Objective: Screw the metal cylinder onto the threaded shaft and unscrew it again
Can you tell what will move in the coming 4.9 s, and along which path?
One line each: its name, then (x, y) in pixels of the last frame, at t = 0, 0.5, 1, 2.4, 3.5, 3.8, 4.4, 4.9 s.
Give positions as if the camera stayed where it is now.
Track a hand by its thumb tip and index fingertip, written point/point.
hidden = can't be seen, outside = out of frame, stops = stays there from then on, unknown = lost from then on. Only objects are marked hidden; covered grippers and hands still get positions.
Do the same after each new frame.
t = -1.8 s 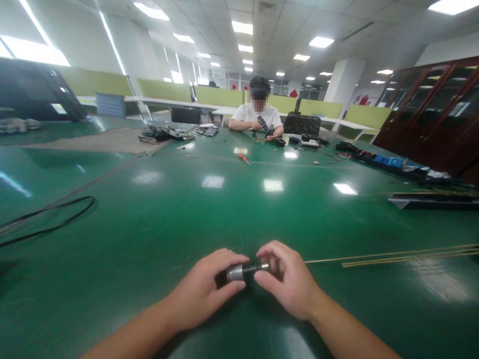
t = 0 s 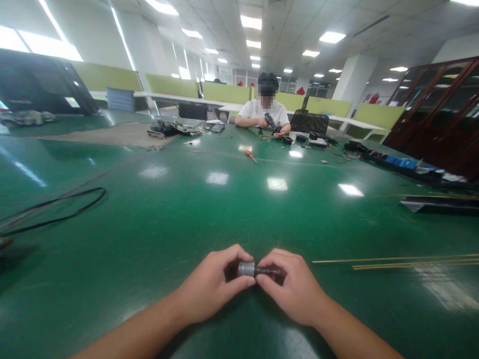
metal cylinder with threaded shaft: (253, 269) (253, 268) (252, 268) (251, 265) (249, 260) (248, 260) (248, 258) (247, 257)
left hand: (253, 279)/(253, 269) (252, 279)/(252, 269) (252, 278)/(252, 268) (251, 274)/(249, 264) (249, 269)/(246, 260) (249, 268)/(246, 259) (248, 265)/(245, 256) (246, 262)/(244, 253)
right hand: (261, 277)/(260, 279) (262, 277)/(261, 278) (261, 277)/(261, 278) (264, 274)/(263, 272) (266, 270)/(265, 270) (266, 269)/(265, 268) stops

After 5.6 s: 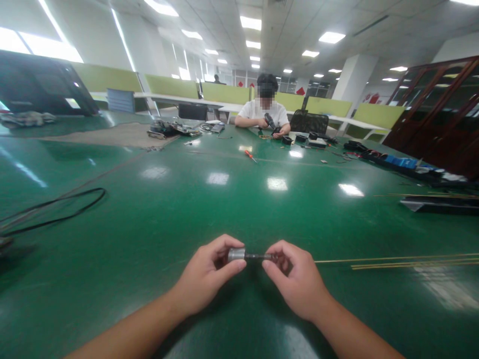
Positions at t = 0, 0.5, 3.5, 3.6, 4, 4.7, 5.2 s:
metal cylinder with threaded shaft: (245, 255) (244, 256) outside outside outside (256, 255) (262, 269)
right hand: (267, 264)/(267, 265) (269, 264)/(271, 267) (280, 257)/(279, 255) (278, 258)/(277, 256) (279, 256)/(278, 257) (278, 265)/(280, 256) (269, 270)/(271, 252)

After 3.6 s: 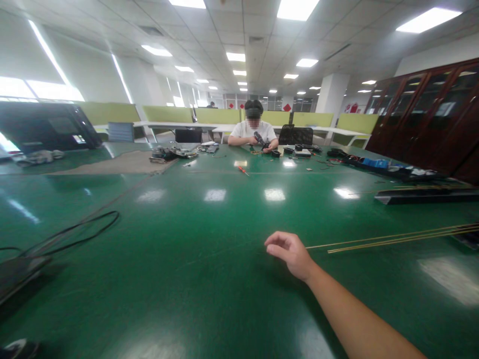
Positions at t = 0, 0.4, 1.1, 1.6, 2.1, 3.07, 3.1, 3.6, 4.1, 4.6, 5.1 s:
metal cylinder with threaded shaft: (18, 351) (18, 351) (247, 244) (253, 256) (252, 253) stops
right hand: (266, 249)/(267, 248) (268, 248)/(268, 249) (266, 253)/(268, 248) (261, 261)/(262, 247) (263, 265)/(259, 258) (264, 263)/(260, 258) stops

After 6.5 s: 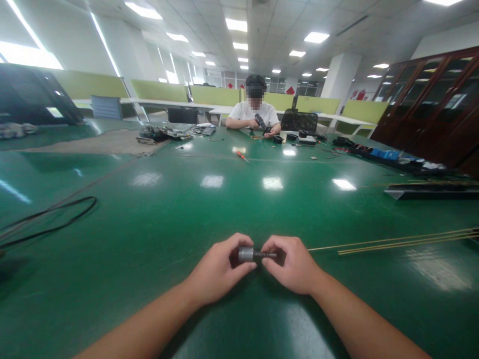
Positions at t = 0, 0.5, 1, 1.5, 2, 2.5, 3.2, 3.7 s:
right hand: (267, 262)/(264, 260) (268, 261)/(264, 258) (270, 261)/(266, 259) (271, 257)/(267, 256) (272, 256)/(268, 255) stops

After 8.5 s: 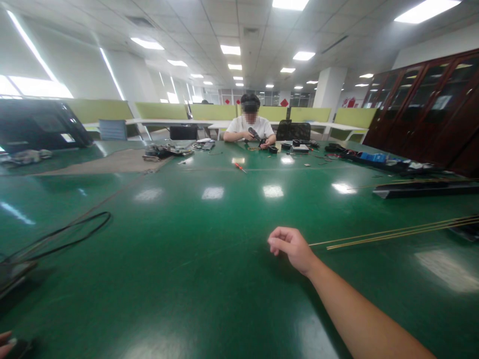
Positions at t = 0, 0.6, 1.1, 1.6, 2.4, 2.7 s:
metal cylinder with threaded shaft: (15, 351) (213, 254) (247, 243) (249, 248) stops
right hand: (269, 241)/(271, 244) (269, 239)/(271, 243) (259, 258)/(259, 242) (258, 264)/(255, 256) (257, 258)/(254, 255) (259, 258)/(256, 256)

